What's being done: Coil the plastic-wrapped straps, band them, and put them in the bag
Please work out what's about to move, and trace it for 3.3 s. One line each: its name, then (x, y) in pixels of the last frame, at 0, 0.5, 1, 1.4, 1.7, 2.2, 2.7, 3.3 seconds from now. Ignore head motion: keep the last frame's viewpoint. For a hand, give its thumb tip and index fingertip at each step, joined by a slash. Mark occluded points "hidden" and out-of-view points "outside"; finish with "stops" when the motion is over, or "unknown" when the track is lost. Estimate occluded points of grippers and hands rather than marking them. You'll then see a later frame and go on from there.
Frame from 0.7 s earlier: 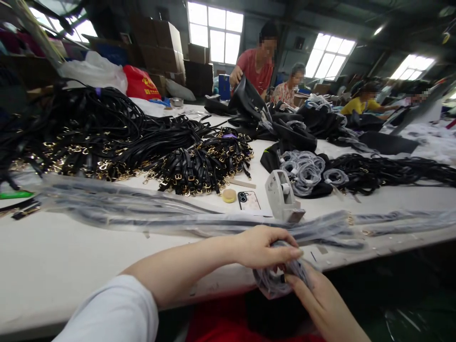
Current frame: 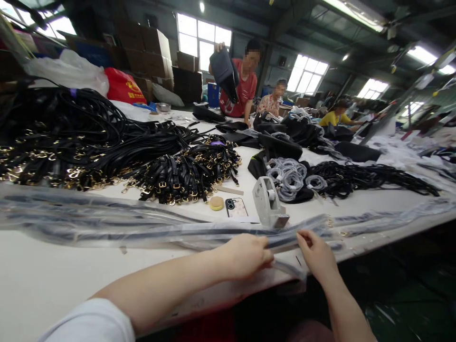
brown paper strip stack: (329, 230) (329, 230) (321, 211) (303, 236) stops
right hand: (297, 235)/(294, 237) (285, 221)/(290, 225) (322, 216)/(322, 211) (314, 240)/(309, 237) (297, 233)/(302, 238) (300, 234)/(302, 239) (294, 248)/(301, 239) (307, 246)/(300, 239)

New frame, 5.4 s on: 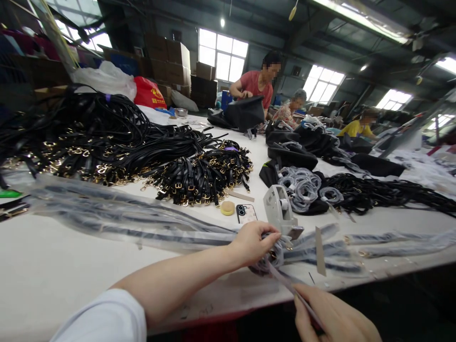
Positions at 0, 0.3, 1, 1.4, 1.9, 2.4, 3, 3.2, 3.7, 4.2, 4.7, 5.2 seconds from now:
plastic-wrapped black strap: (269, 257) (270, 259) (275, 277) (284, 290) (290, 289) (292, 289) (270, 270) (271, 270) (279, 265) (281, 266) (280, 252) (280, 252)
white paper band: hidden hidden (307, 272) (306, 274) (306, 265) (300, 269) (280, 261) (286, 266) (286, 265) (289, 262) (283, 250) (281, 245)
left hand: (279, 236)/(281, 238) (279, 236)/(280, 238) (292, 254)/(291, 262) (304, 287)/(298, 283) (306, 275)/(293, 281) (296, 285)/(296, 261) (280, 273)/(288, 266) (285, 258)/(289, 262) (290, 261)/(290, 261) (294, 263)/(294, 261) (288, 250)/(292, 247) (291, 249)/(291, 243)

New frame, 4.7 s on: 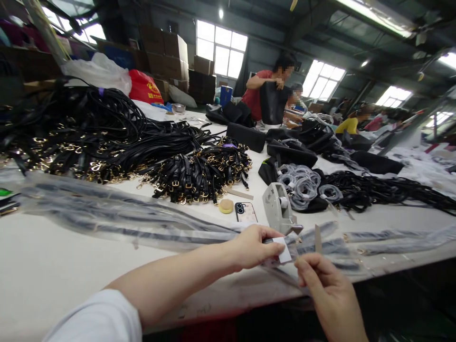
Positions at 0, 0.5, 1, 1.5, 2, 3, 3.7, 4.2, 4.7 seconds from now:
plastic-wrapped black strap: (279, 252) (279, 251) (285, 248) (288, 250) (281, 263) (277, 241) (279, 237) (279, 243) (286, 247)
white paper band: (282, 250) (280, 245) (283, 244) (285, 249) (281, 244) (271, 228) (272, 228) (278, 237) (284, 248)
left hand: (287, 250)/(291, 246) (290, 249)/(290, 243) (292, 250)/(296, 240) (293, 256)/(298, 247) (291, 234)/(286, 248) (289, 232)/(288, 231) (285, 232)/(286, 226) (286, 238)/(292, 239) (284, 240)/(294, 239)
right hand: (298, 261)/(299, 276) (282, 254)/(284, 273) (283, 258)/(276, 257) (284, 261)/(282, 282) (297, 267)/(294, 249) (294, 216)/(294, 220) (311, 244)/(307, 249) (281, 248)/(282, 267) (280, 251)/(276, 265)

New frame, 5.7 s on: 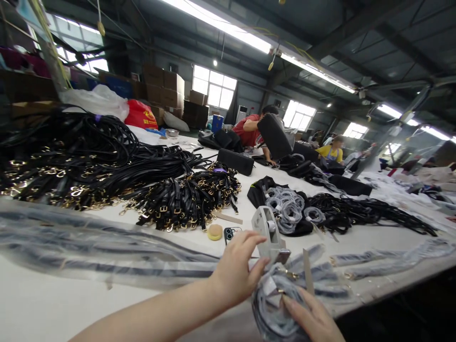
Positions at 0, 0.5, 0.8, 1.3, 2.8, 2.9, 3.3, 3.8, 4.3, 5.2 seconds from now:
plastic-wrapped black strap: hidden (252, 276) (254, 277) (257, 270) (274, 278) (283, 287) (302, 333) (286, 315) (284, 319) (256, 301)
brown paper strip stack: (309, 272) (309, 272) (309, 272) (306, 276) (315, 284) stops
left hand: (267, 260)/(268, 249) (248, 282)/(244, 273) (240, 285)/(240, 277) (246, 274)/(243, 277) (239, 215)/(240, 219) (245, 218)/(244, 222) outside (276, 265)/(275, 288) (279, 273)/(271, 291) (271, 259)/(282, 258)

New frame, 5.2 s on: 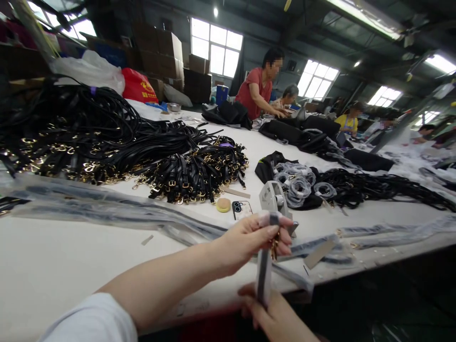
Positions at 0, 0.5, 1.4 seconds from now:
plastic-wrapped black strap: (265, 264) (309, 277) (257, 250)
left hand: (282, 230)/(294, 230) (293, 285)/(280, 284) (265, 225)/(271, 208)

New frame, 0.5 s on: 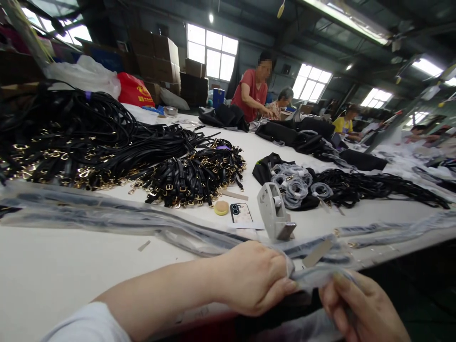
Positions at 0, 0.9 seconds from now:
plastic-wrapped black strap: (306, 278) (254, 252)
left hand: (291, 286)/(278, 286) (262, 227)/(267, 210)

